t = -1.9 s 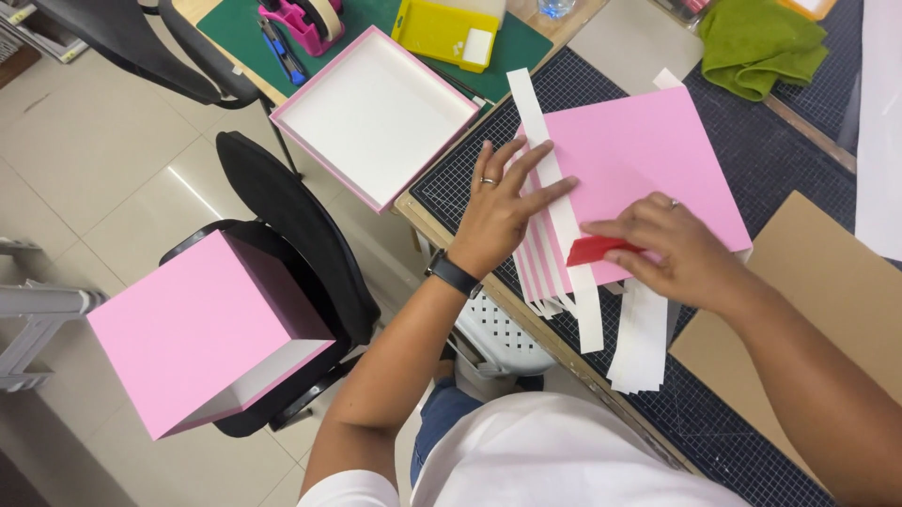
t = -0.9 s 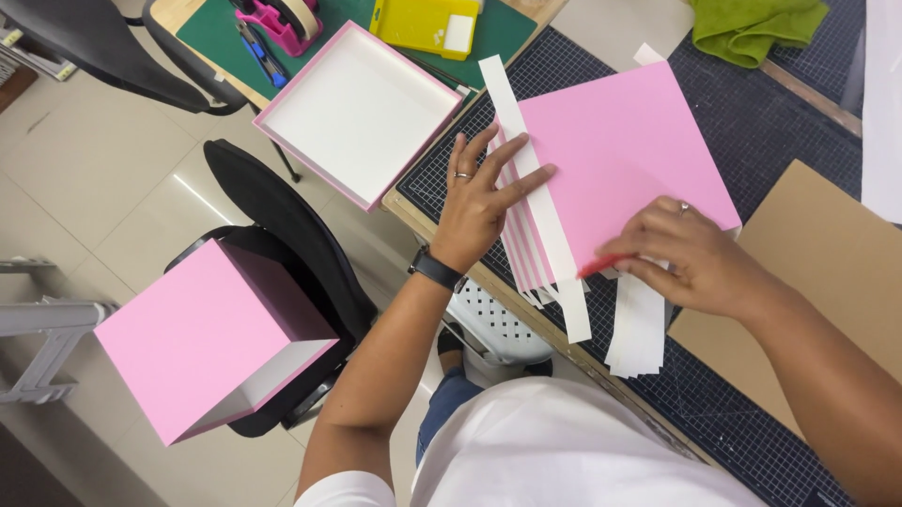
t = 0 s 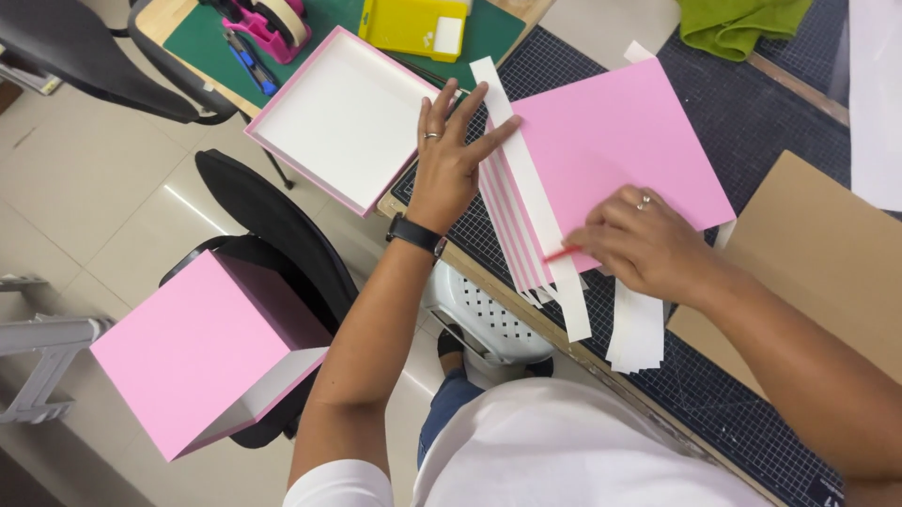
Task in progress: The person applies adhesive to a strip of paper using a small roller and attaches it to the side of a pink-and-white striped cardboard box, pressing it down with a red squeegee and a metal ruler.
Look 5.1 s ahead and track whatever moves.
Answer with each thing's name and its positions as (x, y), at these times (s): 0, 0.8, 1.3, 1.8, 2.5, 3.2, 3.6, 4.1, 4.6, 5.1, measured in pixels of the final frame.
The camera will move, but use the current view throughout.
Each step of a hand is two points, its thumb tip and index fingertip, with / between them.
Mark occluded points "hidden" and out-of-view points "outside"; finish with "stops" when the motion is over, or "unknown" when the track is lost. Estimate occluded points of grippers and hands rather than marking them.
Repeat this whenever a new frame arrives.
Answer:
red squeegee: (564, 253) (551, 191) (520, 71) (513, 70) (752, 233) (730, 253) stops
metal ruler: hidden hidden hidden hidden (691, 217) (691, 217) (683, 224) (710, 243) (804, 186) (561, 148)
left hand: (456, 144)/(517, 118) (467, 116)/(505, 99) (440, 145)/(469, 88) (494, 169)/(516, 148) (464, 302)/(460, 307) (460, 333)/(458, 331) (448, 337)/(449, 335) (424, 287)/(420, 297) (433, 265)/(406, 282) (446, 198)/(459, 174)
right hand: (587, 249)/(567, 243) (567, 195)/(549, 186) (538, 80)/(521, 54) (527, 79)/(510, 36) (741, 245)/(765, 222) (688, 259)/(702, 237) (694, 257)/(696, 247) (702, 241)/(711, 236) (787, 192)/(818, 174) (560, 194)/(578, 147)

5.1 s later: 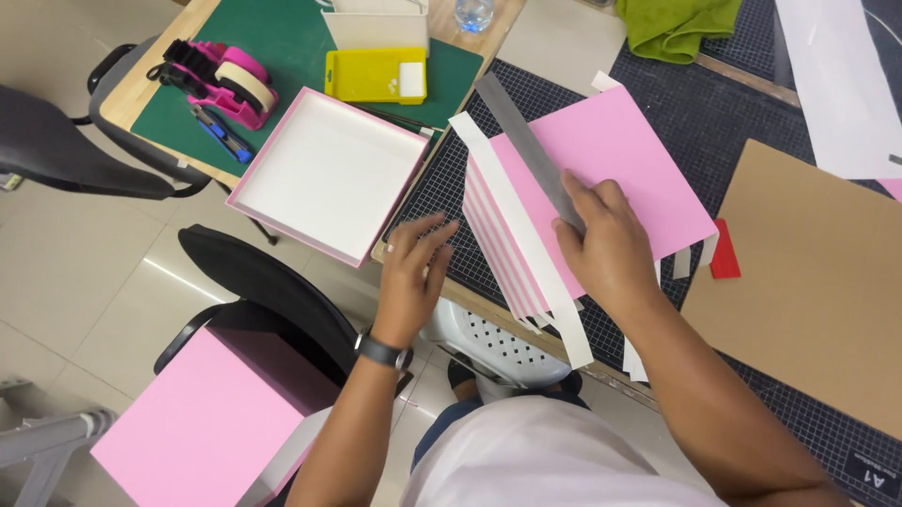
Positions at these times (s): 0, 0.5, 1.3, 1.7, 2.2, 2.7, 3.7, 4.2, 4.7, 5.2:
metal ruler: (552, 186) (555, 219) (550, 215) (547, 222) stops
left hand: (447, 247)/(456, 222) (539, 192)/(543, 165) (500, 103)/(442, 69) (503, 109)/(479, 74) stops
right hand: (557, 226)/(566, 179) (561, 238)/(570, 197) (599, 308)/(593, 312) (594, 316)/(582, 313) (587, 317)/(577, 316) (587, 316)/(579, 316) (587, 316)/(580, 319) stops

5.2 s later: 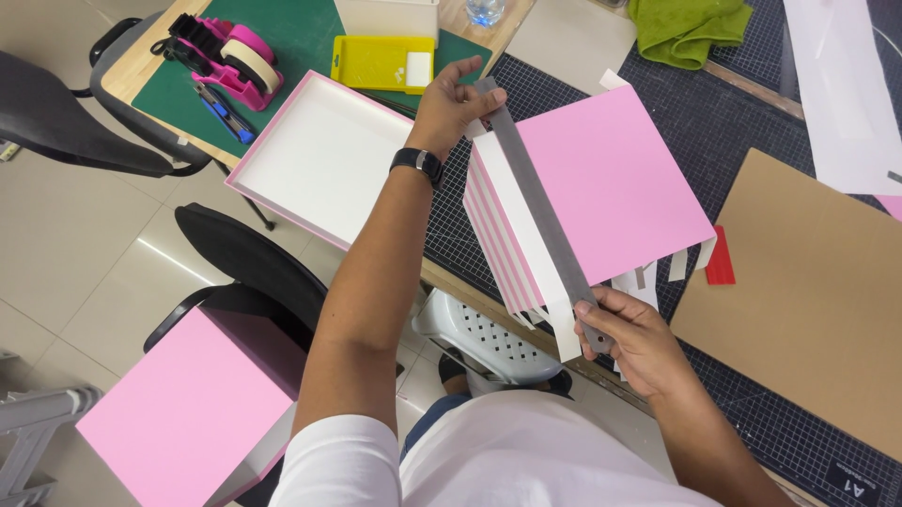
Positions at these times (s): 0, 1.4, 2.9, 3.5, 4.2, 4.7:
left hand: (503, 96)/(484, 62) (493, 65)/(474, 29) (528, 191)/(534, 184) (528, 191)/(534, 184) (527, 183)/(537, 177) (492, 126)/(502, 118)
right hand: (579, 308)/(576, 315) (582, 307)/(577, 316) (585, 308)/(570, 304) (584, 310)/(570, 304) (605, 301)/(586, 293) (607, 299)/(591, 292)

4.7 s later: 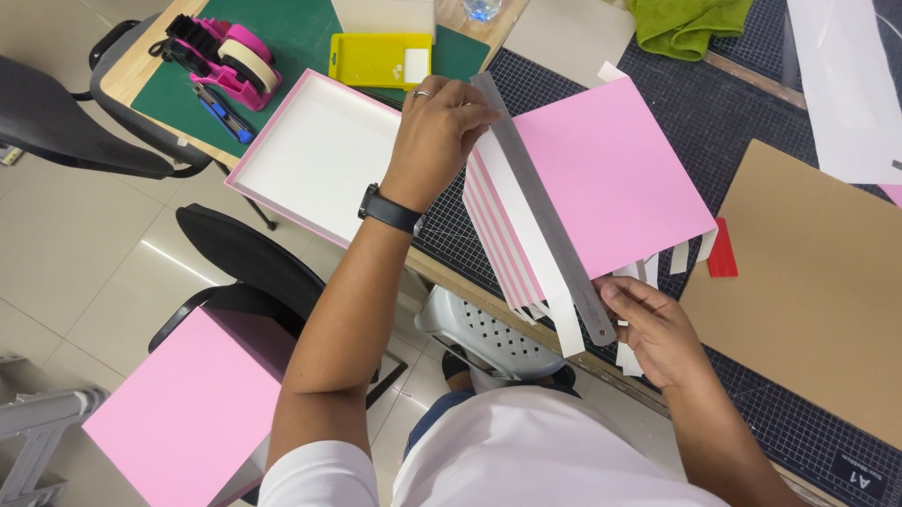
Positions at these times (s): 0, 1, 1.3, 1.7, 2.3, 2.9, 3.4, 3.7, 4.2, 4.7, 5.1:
metal ruler: (543, 208) (534, 225) (534, 225) (534, 225) (534, 225) (534, 225) hidden hidden hidden hidden hidden
white paper strip: hidden (652, 227) (668, 232) (850, 277) (885, 316) outside outside stops
left hand: (490, 120)/(500, 111) (442, 246)/(444, 221) (496, 265)/(495, 234) outside outside (894, 440)/outside outside outside (878, 435)/outside stops
right hand: (608, 292)/(592, 285) (641, 299)/(672, 286) (661, 305)/(675, 304) (818, 328)/(830, 344) (888, 366)/outside outside outside outside outside outside outside

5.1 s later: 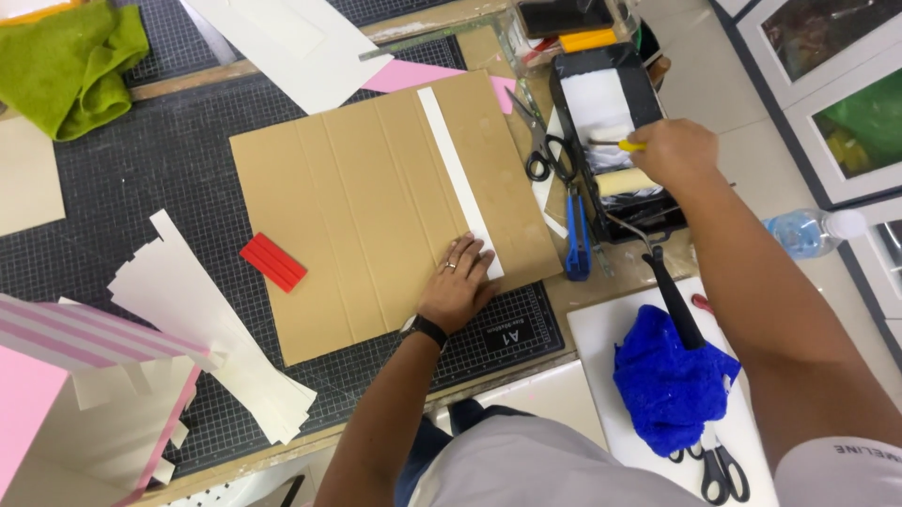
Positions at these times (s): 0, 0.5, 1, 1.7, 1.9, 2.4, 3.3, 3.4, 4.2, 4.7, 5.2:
small yellow-handled roller: (629, 145) (629, 150) (656, 149) (651, 138) (647, 140) (654, 154) (605, 161) (552, 213) (496, 248) (466, 175) (454, 140)
right hand: (637, 153)/(631, 140) (633, 154)/(633, 141) (661, 153)/(660, 143) (656, 144)/(659, 130) (651, 146)/(647, 133) (661, 159)/(659, 147) (610, 181)/(608, 158) (569, 229)/(562, 212) (507, 265)/(501, 252) (475, 186)/(477, 180) (464, 148)/(460, 141)

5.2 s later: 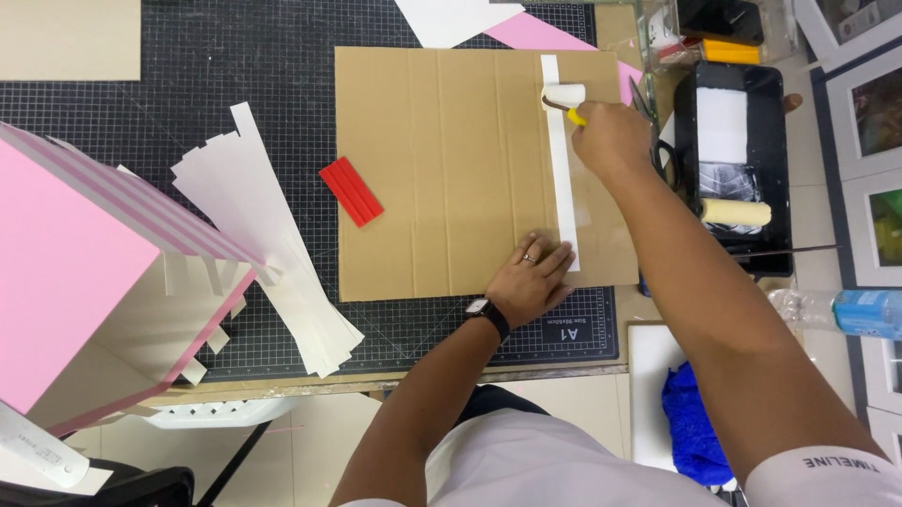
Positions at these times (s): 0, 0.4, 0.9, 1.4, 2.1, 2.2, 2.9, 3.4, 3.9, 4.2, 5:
small yellow-handled roller: (574, 117) (573, 117) (577, 108) (580, 131) (581, 131) (582, 147) (596, 245) (596, 254) (599, 232) (668, 183) (799, 236)
left hand: (573, 287)/(573, 255) (567, 261)/(569, 239) (543, 70)/(557, 67) (544, 79)/(543, 90) (542, 73)/(532, 90) (542, 73)/(531, 90) (536, 89)/(571, 59) (562, 280)/(575, 258) (566, 280)/(576, 259) (569, 281)/(575, 260) (559, 283)/(570, 258)
right hand: (583, 129)/(579, 120) (581, 132)/(577, 118) (583, 125)/(578, 113) (597, 152)/(587, 145) (595, 148)/(587, 142) (597, 165)/(585, 150) (611, 270)/(603, 246) (602, 276)/(602, 260) (607, 250)/(604, 235) (671, 209)/(678, 185) (635, 264)/(643, 255)

